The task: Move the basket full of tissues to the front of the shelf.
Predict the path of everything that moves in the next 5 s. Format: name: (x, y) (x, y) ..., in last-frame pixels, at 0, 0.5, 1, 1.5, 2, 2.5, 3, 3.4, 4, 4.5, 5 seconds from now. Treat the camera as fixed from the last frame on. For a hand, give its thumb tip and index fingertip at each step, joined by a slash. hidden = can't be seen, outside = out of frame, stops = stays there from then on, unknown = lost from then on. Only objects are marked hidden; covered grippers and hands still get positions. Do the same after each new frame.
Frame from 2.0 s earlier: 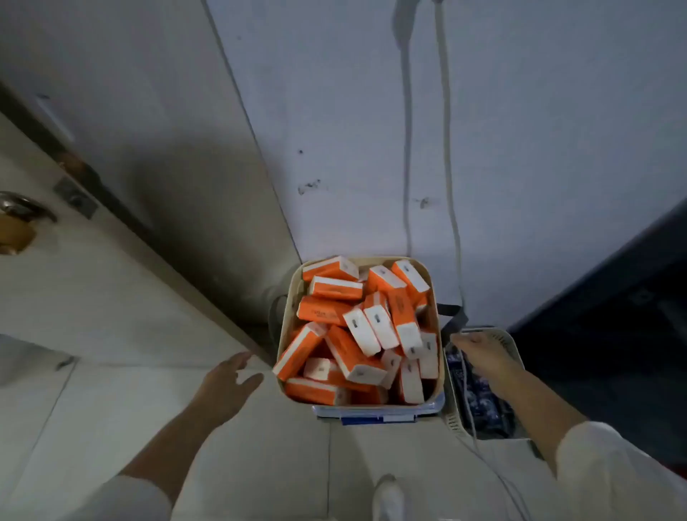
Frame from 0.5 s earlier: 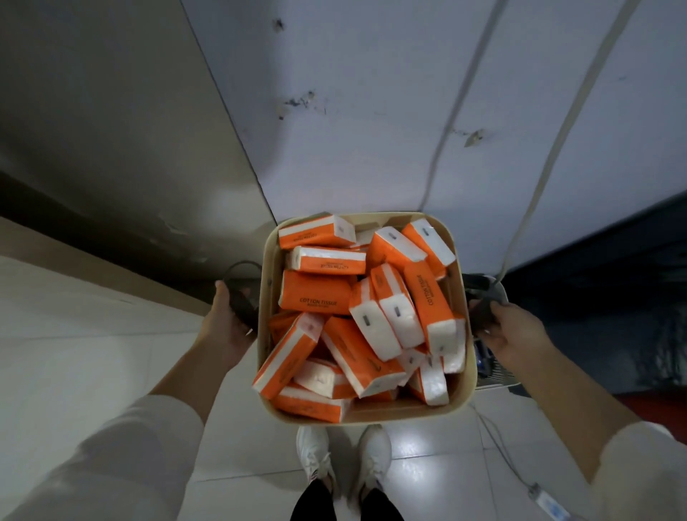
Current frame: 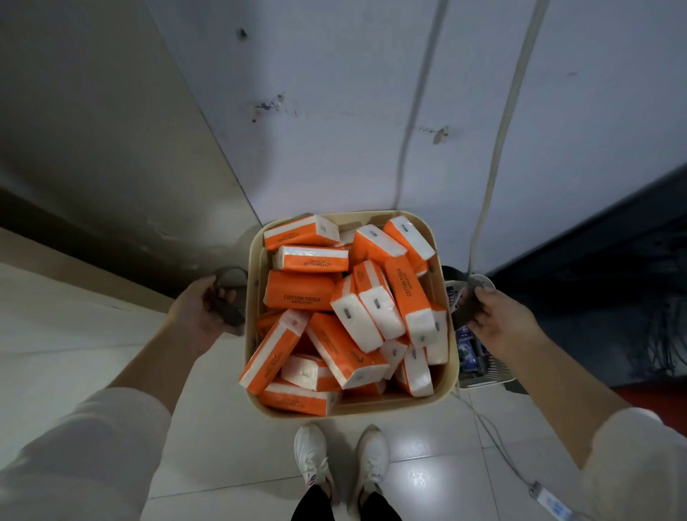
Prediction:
beige basket with dark handles: (351, 314) (353, 316) (368, 341) (340, 398) (308, 496) outside outside outside outside hidden hidden
left hand: (219, 279)/(224, 280) (225, 275)/(236, 288) (193, 283)/(199, 292) (138, 300)/(146, 318) (145, 313)/(151, 330) (377, 442)/(371, 461) outside outside outside outside unknown
right hand: (474, 290)/(467, 284) (474, 285)/(465, 281) (521, 285)/(507, 288) (540, 340)/(515, 340) outside outside outside unknown

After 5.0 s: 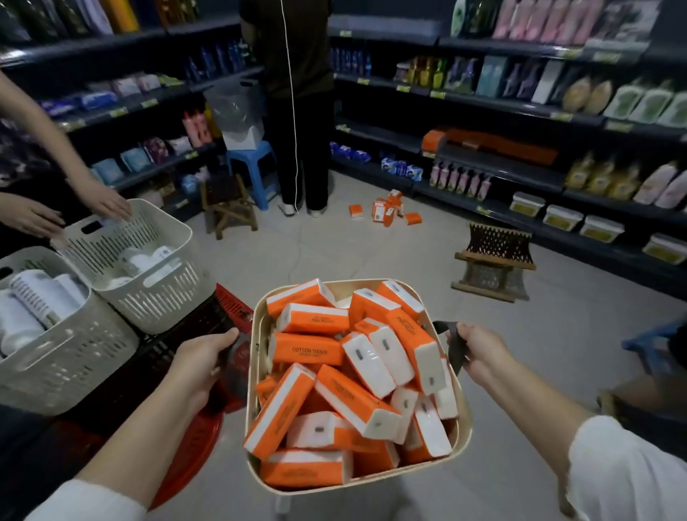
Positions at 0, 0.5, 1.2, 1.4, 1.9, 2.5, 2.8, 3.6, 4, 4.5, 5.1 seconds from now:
beige basket with dark handles: (356, 385) (401, 289) (400, 210) (399, 196) (415, 179) (428, 144) (418, 134) (418, 109) (445, 108) (466, 102) (452, 98)
left hand: (240, 328)/(241, 336) (307, 249)/(308, 253) (343, 173)/(344, 176) (347, 160)/(347, 162) (362, 148)/(361, 148) (378, 120)/(378, 122) (379, 113)/(379, 113) (390, 88)/(390, 89) (414, 87)/(414, 88) (434, 84)/(435, 85) (424, 85)/(425, 84)
right hand: (456, 326)/(450, 328) (483, 258)/(479, 255) (480, 200)/(475, 194) (475, 188)/(470, 184) (477, 165)/(474, 169) (481, 130)/(478, 134) (469, 124)/(467, 123) (469, 105)/(465, 102) (492, 104)/(488, 104) (511, 99)/(510, 97) (493, 99)/(491, 96)

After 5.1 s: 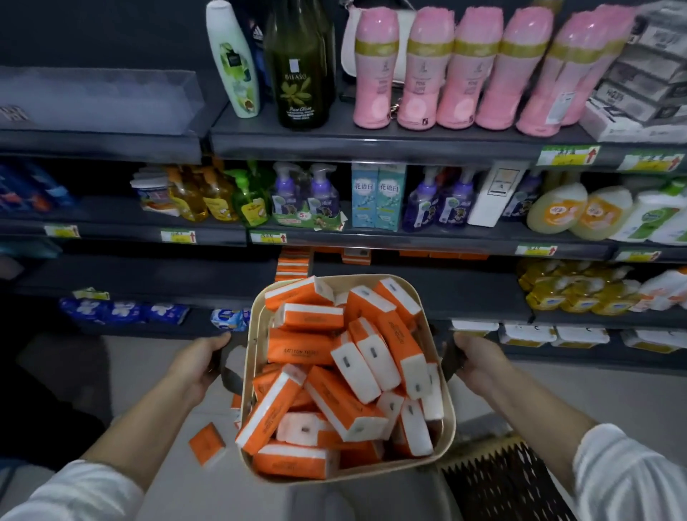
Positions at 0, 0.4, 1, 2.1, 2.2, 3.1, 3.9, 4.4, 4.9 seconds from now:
beige basket with dark handles: (346, 378) (299, 351) (271, 354) (337, 404) (343, 402) (348, 394) (364, 395) (362, 393) (340, 387)
left hand: (233, 336)/(233, 340) (175, 322)/(177, 323) (146, 369)/(155, 365) (264, 447)/(275, 449) (276, 445)/(287, 451) (310, 427)/(319, 433) (327, 440)/(332, 440) (329, 432)/(334, 438) (311, 432)/(319, 436)
right hand: (453, 337)/(451, 339) (386, 296)/(381, 295) (330, 279)/(327, 281) (366, 329)/(365, 329) (370, 330)/(368, 330) (361, 341)/(360, 342) (379, 341)/(378, 342) (371, 341)/(367, 340) (343, 335)/(338, 338)

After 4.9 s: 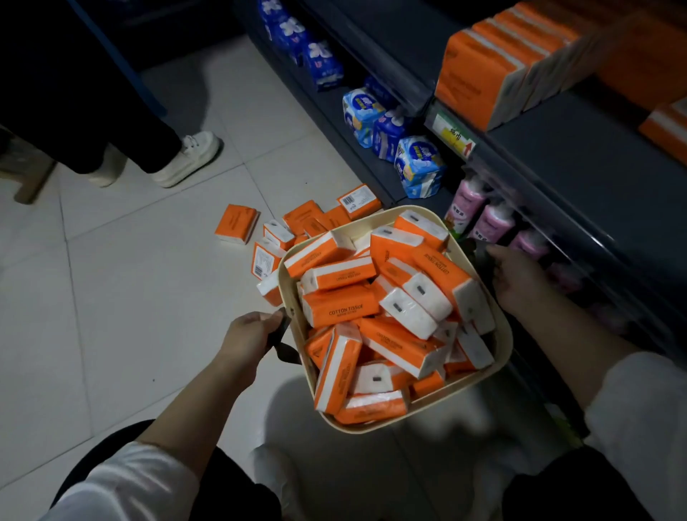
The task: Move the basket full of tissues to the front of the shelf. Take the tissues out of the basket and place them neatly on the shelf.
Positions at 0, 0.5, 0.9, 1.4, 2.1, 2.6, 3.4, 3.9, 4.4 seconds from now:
orange tissue pack: (450, 279) (450, 279) (450, 279) (450, 279) (439, 268) (423, 233) (388, 188) (377, 180) (405, 198)
orange tissue pack: (419, 289) (419, 289) (419, 289) (419, 289) (419, 289) (419, 289) (413, 283) (430, 275) (483, 215)
left hand: (280, 312)/(281, 329) (277, 333)/(272, 316) (328, 340)/(328, 318) (365, 284)/(367, 282) (400, 266)/(406, 242) (412, 232)/(394, 182) (378, 174)/(359, 161) (373, 164)/(345, 156) (418, 178)/(399, 183)
right hand: (480, 250)/(468, 245) (514, 266)/(507, 261) (611, 329)/(605, 300) (544, 317)/(547, 289) (449, 288)/(456, 268) (457, 234)/(448, 215) (402, 294)/(404, 247) (439, 260)/(428, 240) (544, 200)/(530, 186)

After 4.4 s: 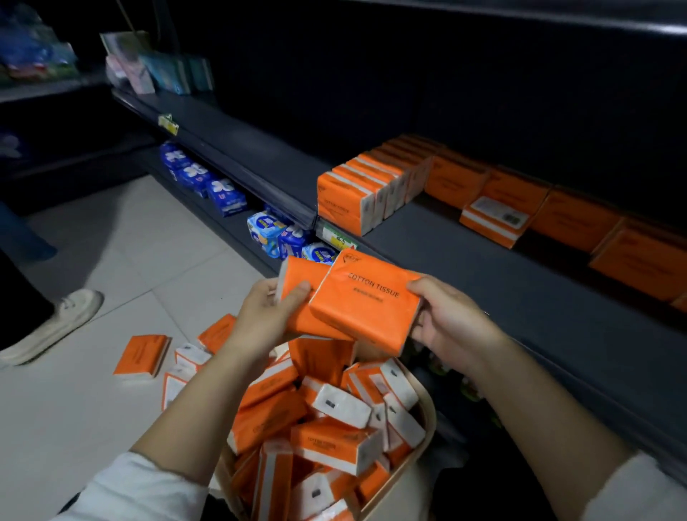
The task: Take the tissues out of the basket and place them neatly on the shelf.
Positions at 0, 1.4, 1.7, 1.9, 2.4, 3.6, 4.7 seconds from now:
orange tissue pack: (306, 299) (352, 254) (366, 249) (375, 250) (385, 252) (386, 231) (434, 196)
orange tissue pack: (367, 301) (438, 214) (434, 194) (437, 192) (444, 187) (451, 171) (451, 171)
left hand: (309, 282)/(297, 287) (335, 247)/(332, 234) (350, 244)/(344, 231) (356, 245)/(351, 232) (367, 245)/(361, 233) (363, 245)/(352, 229) (358, 269)/(351, 255)
right hand: (404, 282)/(392, 274) (455, 214)/(465, 198) (451, 195)/(462, 181) unknown

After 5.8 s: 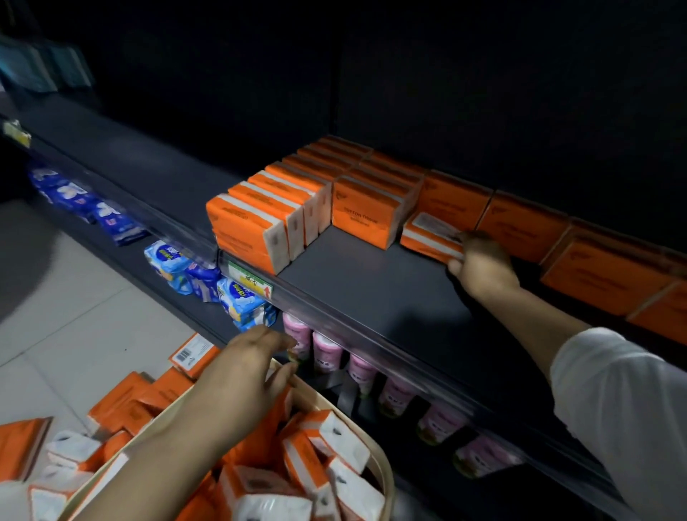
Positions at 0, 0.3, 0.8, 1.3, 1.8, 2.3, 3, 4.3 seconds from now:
orange tissue pack with barcode: (437, 238) (454, 243) (307, 342) (348, 229) (348, 224) (347, 230) stops
orange tissue pack: (265, 497) (265, 497) (265, 497) (265, 497) (265, 497) (265, 497) (250, 488) (166, 423)
left hand: (291, 366)/(296, 344) (308, 358)/(304, 332) (295, 318)/(290, 297) (282, 365)/(275, 321) (258, 373)/(258, 332) (245, 384)/(243, 355) outside/(114, 472) (125, 439)/(101, 392)
right hand: (452, 258)/(460, 236) (467, 261)/(461, 265) (363, 321)/(348, 323) (378, 228)/(388, 206) (375, 220)/(385, 213) (365, 272)/(391, 239) outside/(227, 477) outside

